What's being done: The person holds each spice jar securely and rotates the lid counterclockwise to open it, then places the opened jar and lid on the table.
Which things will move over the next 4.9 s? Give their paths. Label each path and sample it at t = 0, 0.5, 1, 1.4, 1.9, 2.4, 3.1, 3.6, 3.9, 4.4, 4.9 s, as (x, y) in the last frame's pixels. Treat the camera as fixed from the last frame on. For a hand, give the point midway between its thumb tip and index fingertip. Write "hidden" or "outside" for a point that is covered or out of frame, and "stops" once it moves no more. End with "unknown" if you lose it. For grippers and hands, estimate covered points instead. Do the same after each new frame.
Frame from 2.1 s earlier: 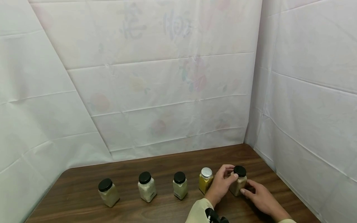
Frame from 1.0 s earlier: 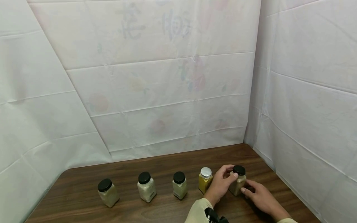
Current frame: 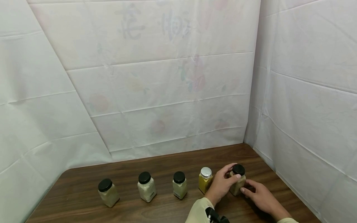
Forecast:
black jar lid: (239, 170) (237, 168) (238, 169) (236, 170) (234, 170) (232, 173) (231, 177) (230, 181) (230, 183) (233, 185) (237, 191)
left hand: (234, 170) (232, 167) (233, 168) (233, 169) (231, 170) (229, 173) (227, 179) (226, 184) (226, 185) (231, 186) (236, 192)

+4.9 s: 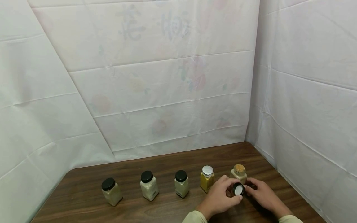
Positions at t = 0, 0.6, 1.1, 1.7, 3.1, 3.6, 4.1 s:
black jar lid: (238, 190) (243, 195) (246, 200) (251, 208) (257, 207) stops
left hand: (238, 190) (241, 196) (243, 201) (248, 209) (251, 217) (249, 212) (236, 207)

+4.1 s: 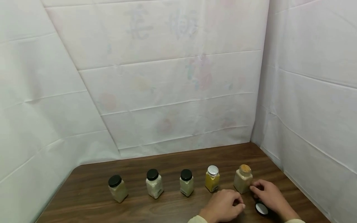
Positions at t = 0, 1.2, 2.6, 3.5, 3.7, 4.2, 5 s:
left hand: (241, 207) (207, 190) (206, 183) (204, 174) (205, 174) (206, 173) (209, 167)
right hand: (247, 188) (238, 193) (215, 186) (211, 182) (209, 183) (209, 183) (212, 181)

